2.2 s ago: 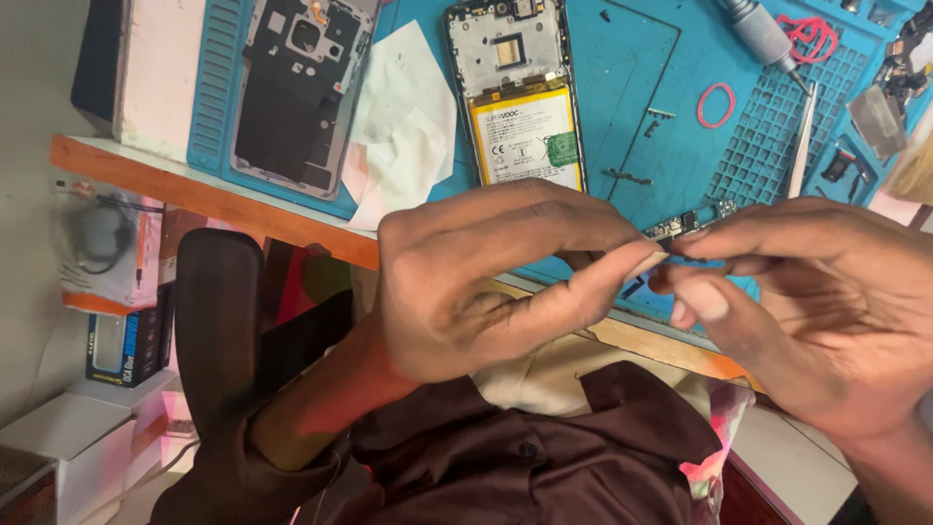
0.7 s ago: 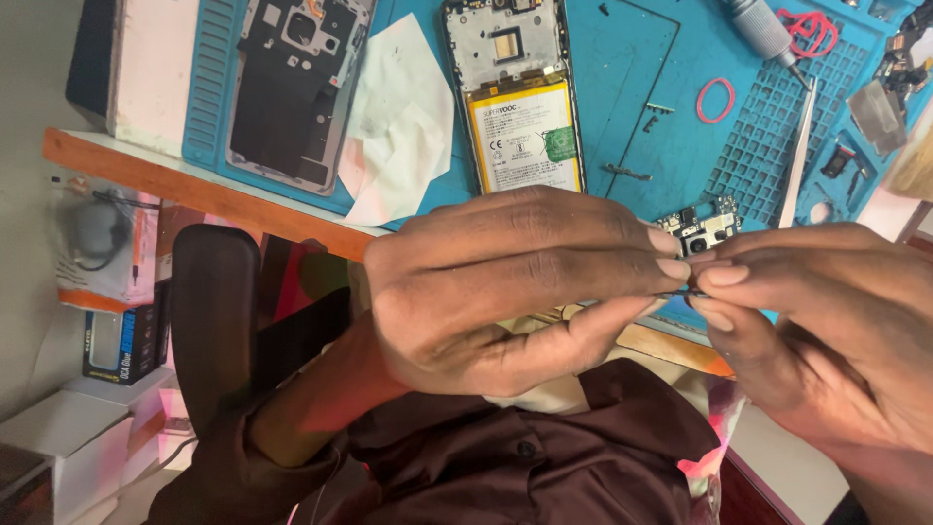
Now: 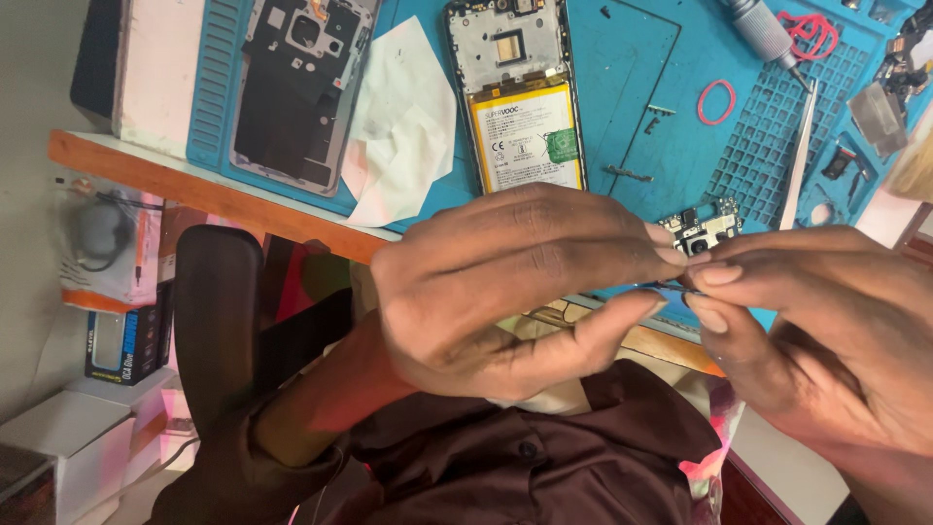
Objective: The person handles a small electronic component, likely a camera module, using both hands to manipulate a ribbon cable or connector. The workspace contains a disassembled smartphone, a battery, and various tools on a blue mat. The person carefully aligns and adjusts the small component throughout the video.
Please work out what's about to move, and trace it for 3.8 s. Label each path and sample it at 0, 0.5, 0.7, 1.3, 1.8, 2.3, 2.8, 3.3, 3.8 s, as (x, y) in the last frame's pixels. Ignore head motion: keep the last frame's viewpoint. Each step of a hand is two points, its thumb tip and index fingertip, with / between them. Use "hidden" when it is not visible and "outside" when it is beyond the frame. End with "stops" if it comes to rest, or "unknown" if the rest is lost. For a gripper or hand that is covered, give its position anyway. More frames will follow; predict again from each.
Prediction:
small black flex cable component: (671, 286) (669, 293) (669, 284) (655, 269) (658, 227) (638, 235) (638, 217) (642, 218) (646, 218)
left hand: (651, 297)/(656, 251) (651, 296)/(654, 263) (643, 293)/(648, 259) (642, 283)/(642, 259) (602, 257)/(610, 233) (631, 262)/(621, 256) (607, 221)/(594, 235) (620, 181)/(608, 244) (640, 240)/(649, 198)
right hand: (698, 295)/(715, 261) (681, 291)/(705, 262) (681, 292)/(702, 260) (667, 268)/(700, 233) (691, 238)/(668, 221) (680, 242)/(669, 220) (668, 237)/(681, 179) (677, 222)/(703, 191) (691, 231)/(705, 194)

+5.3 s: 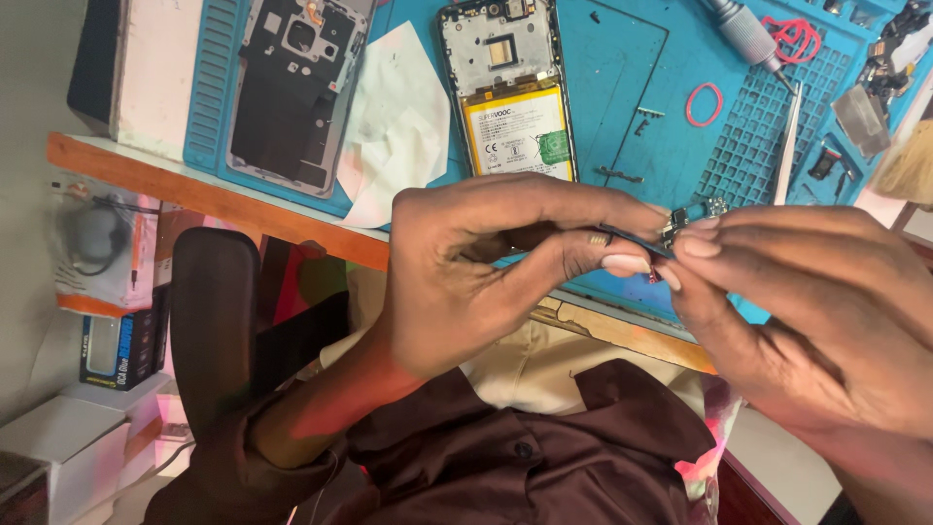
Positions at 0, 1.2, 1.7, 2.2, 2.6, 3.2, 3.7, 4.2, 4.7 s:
small black flex cable component: (633, 239) (688, 232) (666, 236) (664, 236) (662, 236) (668, 237) (666, 233) (667, 238) (682, 252)
left hand: (608, 236)/(637, 209) (614, 234)/(629, 212) (606, 250)/(633, 218) (605, 252)/(628, 219) (607, 252)/(629, 219) (619, 248)/(637, 189) (617, 246)/(626, 218) (628, 253)/(623, 221) (613, 255)/(637, 230)
right hand: (673, 269)/(710, 232) (713, 247)/(708, 227) (701, 249)/(709, 230) (701, 249)/(704, 233) (699, 250)/(706, 232) (694, 247)/(699, 227) (693, 249)/(695, 224) (694, 250)/(693, 223) (693, 261)/(689, 246)

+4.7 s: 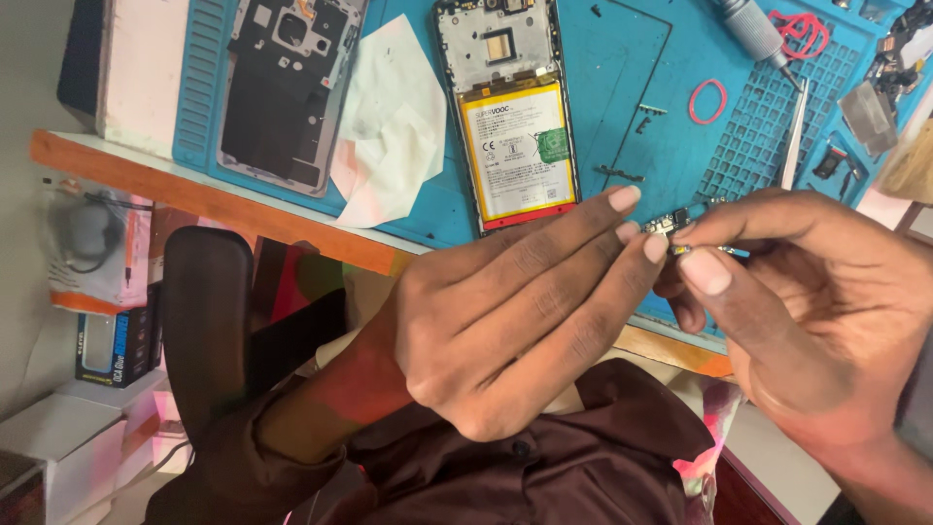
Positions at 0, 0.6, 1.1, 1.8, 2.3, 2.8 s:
left hand: (620, 255)/(646, 229) (629, 255)/(651, 234) (623, 256)/(647, 241) (649, 292)/(654, 256) (630, 262)/(633, 227) (632, 273)/(646, 234)

